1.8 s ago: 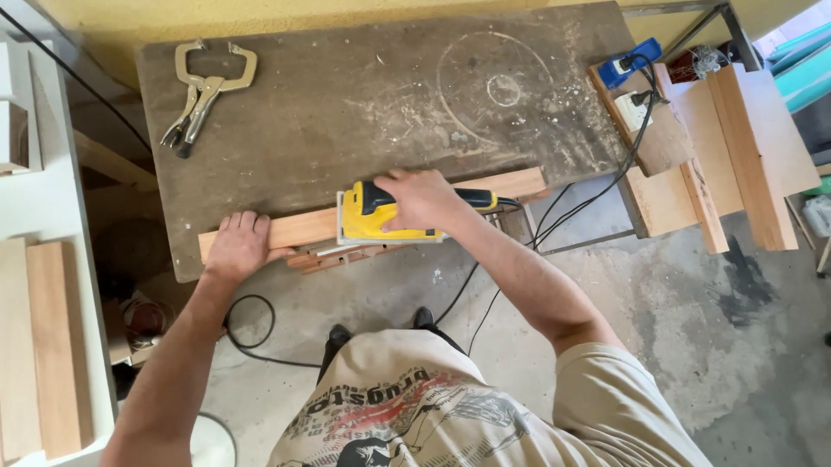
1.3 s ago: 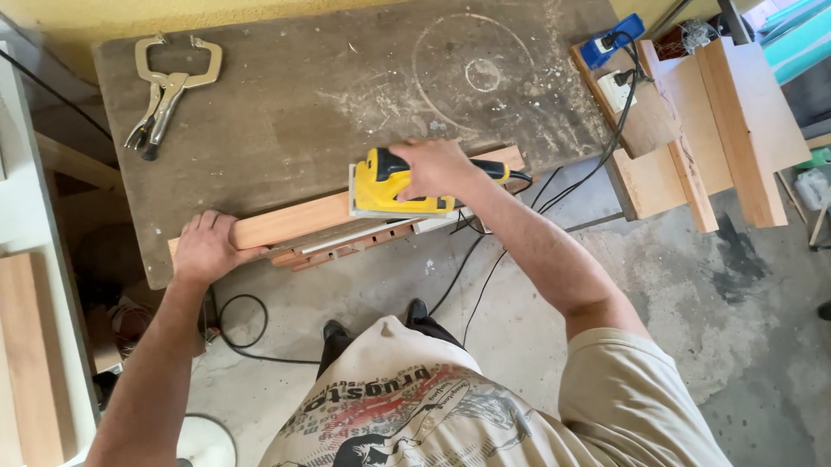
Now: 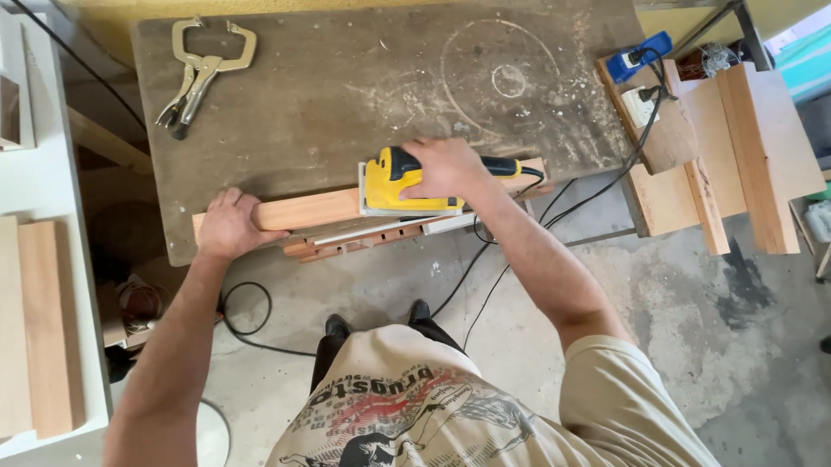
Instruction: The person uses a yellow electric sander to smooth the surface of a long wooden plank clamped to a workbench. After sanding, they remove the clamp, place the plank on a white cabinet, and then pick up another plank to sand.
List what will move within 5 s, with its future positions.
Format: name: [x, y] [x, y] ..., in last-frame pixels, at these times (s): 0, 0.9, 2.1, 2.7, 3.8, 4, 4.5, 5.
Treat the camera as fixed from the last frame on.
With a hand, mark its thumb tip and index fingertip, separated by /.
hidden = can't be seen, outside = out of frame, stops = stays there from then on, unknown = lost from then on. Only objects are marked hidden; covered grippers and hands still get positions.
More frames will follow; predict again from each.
yellow electric sander: [414, 183] [508, 165] [370, 195] [458, 172] [421, 182] [368, 193] [413, 182] [546, 163]
right hand: [399, 198]/[403, 151] [507, 180]/[507, 133] [358, 216]/[348, 165] [454, 188]/[448, 139] [410, 201]/[408, 152] [354, 210]/[344, 159] [406, 199]/[396, 151] [546, 175]/[552, 133]

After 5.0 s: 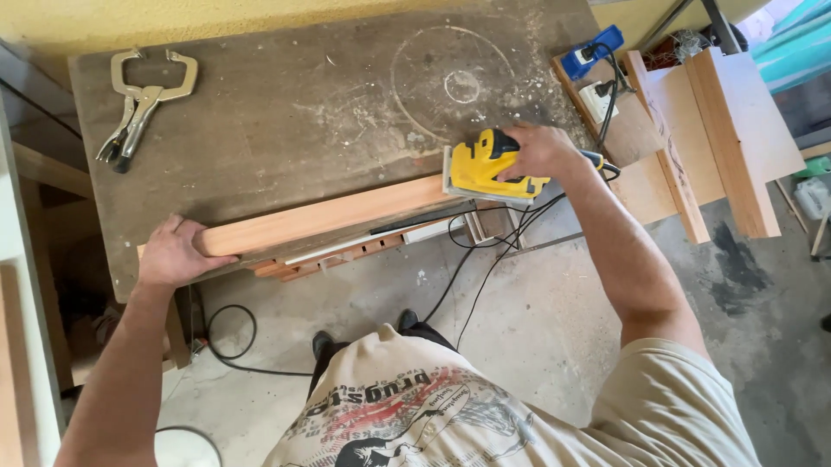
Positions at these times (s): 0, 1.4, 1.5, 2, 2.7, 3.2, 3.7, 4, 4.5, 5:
yellow electric sander: [497, 167] [353, 207] [385, 196] [503, 164] [385, 194] [344, 204] [488, 165] [514, 161] [410, 192] [314, 217]
left hand: [233, 262]/[204, 235] [222, 261]/[214, 224] [221, 261]/[213, 224] [219, 255]/[208, 222] [225, 254]/[221, 215] [222, 254]/[220, 214] [224, 255]/[221, 216] [227, 256]/[218, 218] [236, 254]/[212, 224] [239, 255]/[211, 234]
right hand: [496, 180]/[501, 136] [342, 226]/[336, 173] [374, 217]/[375, 166] [502, 180]/[516, 133] [380, 217]/[373, 165] [341, 227]/[329, 179] [488, 184]/[501, 134] [515, 176]/[527, 131] [404, 213]/[402, 164] [303, 236]/[287, 185]

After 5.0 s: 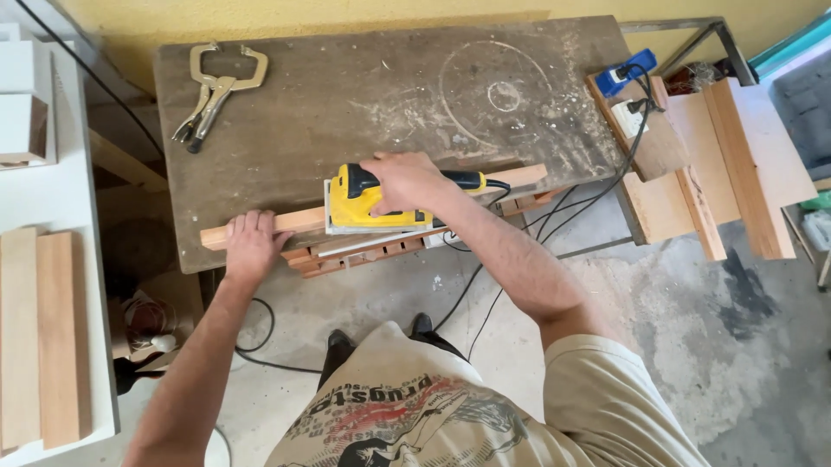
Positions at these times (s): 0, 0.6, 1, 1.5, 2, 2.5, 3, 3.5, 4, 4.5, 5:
yellow electric sander: [380, 200] [527, 169] [557, 162] [459, 174] [360, 191] [469, 177] [558, 163] [458, 181] [375, 184] [463, 169] [576, 166]
long wooden plank: [375, 208] [364, 205] [365, 204] [367, 203] [372, 204] [364, 205] [359, 207] [363, 207] [368, 205] [368, 205] [358, 206]
left hand: [291, 238]/[269, 216] [283, 234]/[256, 217] [286, 229]/[256, 218] [288, 233]/[261, 215] [286, 233]/[260, 215] [285, 234]/[256, 217] [282, 231]/[251, 222] [284, 236]/[254, 220] [287, 234]/[258, 219] [288, 233]/[257, 219] [279, 225]/[258, 209]
right hand: [371, 216]/[358, 169] [530, 185]/[528, 143] [566, 176]/[566, 132] [454, 188]/[451, 144] [352, 211]/[336, 160] [466, 193]/[459, 151] [561, 176]/[562, 139] [450, 201]/[448, 154] [379, 201]/[386, 145] [478, 191]/[509, 174] [591, 177]/[608, 183]

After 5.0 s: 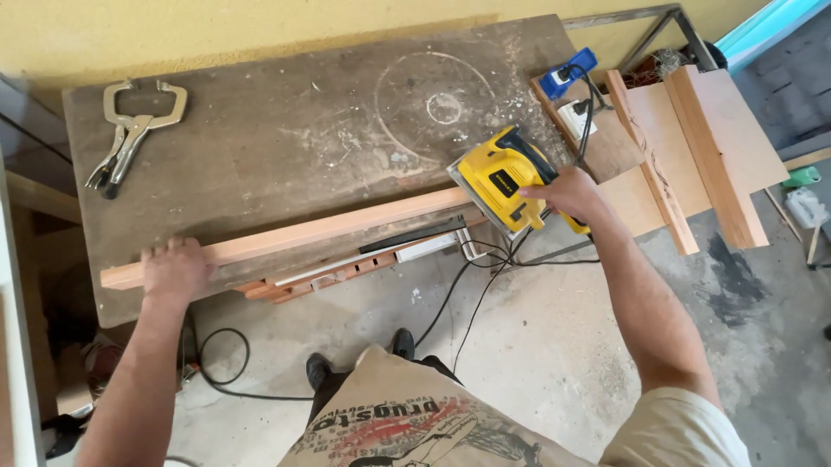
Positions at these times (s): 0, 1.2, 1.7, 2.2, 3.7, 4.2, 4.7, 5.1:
yellow electric sander: [505, 182] [571, 253] [555, 231] [502, 198] [359, 209] [455, 179] [385, 200] [322, 221]
long wooden plank: [299, 235] [227, 215] [266, 248] [268, 240] [269, 246] stops
left hand: [211, 264]/[189, 249] [240, 201]/[224, 218] [255, 241]/[256, 256] [255, 229]/[264, 256] [230, 275]/[207, 259] stops
right hand: [520, 192]/[539, 196] [583, 269]/[597, 287] [573, 251]/[590, 259] [526, 211]/[535, 172] [341, 231]/[344, 181] [454, 194]/[461, 150] [377, 208]/[381, 174] [300, 232]/[309, 203]

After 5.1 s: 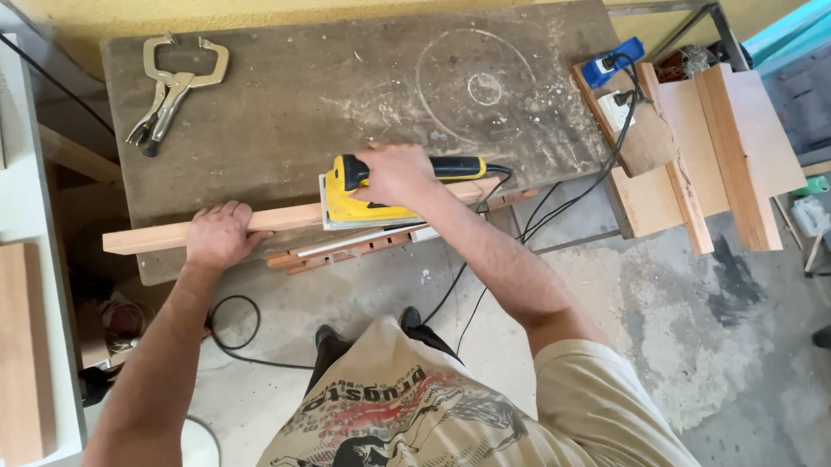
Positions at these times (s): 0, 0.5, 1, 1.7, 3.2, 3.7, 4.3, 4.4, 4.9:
yellow electric sander: [377, 191] [480, 174] [465, 175] [363, 196] [344, 189] [430, 174] [476, 166] [457, 171] [356, 200]
right hand: [355, 200]/[364, 172] [475, 180]/[480, 149] [461, 182]/[465, 151] [347, 204]/[343, 169] [327, 198]/[330, 172] [419, 175]/[424, 148] [472, 168]/[480, 140] [451, 176]/[459, 149] [342, 209]/[339, 180]

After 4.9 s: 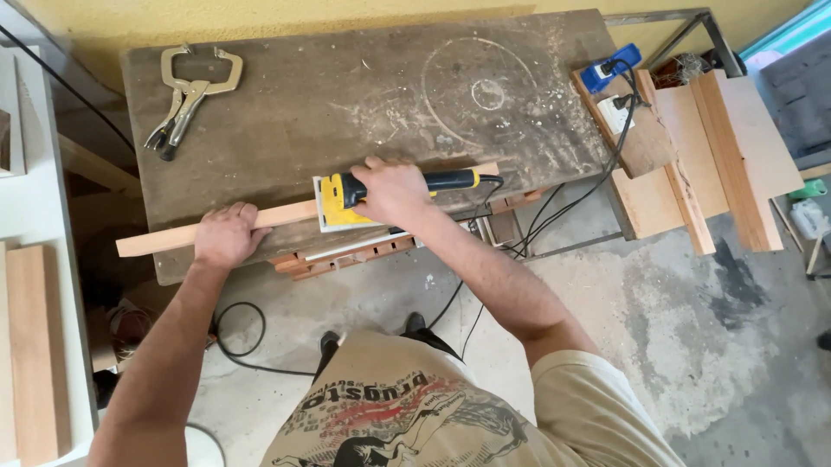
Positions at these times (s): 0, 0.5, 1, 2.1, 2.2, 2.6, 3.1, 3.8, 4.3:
yellow electric sander: [370, 197] [477, 166] [469, 171] [497, 166] [511, 163] [468, 175] [364, 199] [492, 183] [433, 188]
long wooden plank: [310, 209] [310, 207] [312, 209] [310, 211] [311, 210] [311, 213] [306, 217] [317, 225] [313, 223]
left hand: [268, 234]/[249, 217] [267, 230]/[250, 215] [267, 227]/[254, 213] [258, 232]/[248, 220] [258, 233]/[248, 221] [266, 236]/[258, 208] [272, 243]/[252, 216] [282, 257]/[254, 222] [281, 251]/[257, 219]
right hand: [357, 206]/[354, 178] [477, 171]/[481, 140] [467, 176]/[470, 146] [494, 164]/[505, 143] [508, 164]/[521, 143] [459, 177]/[465, 154] [344, 204]/[349, 182] [490, 187]/[493, 161] [425, 190]/[430, 162]

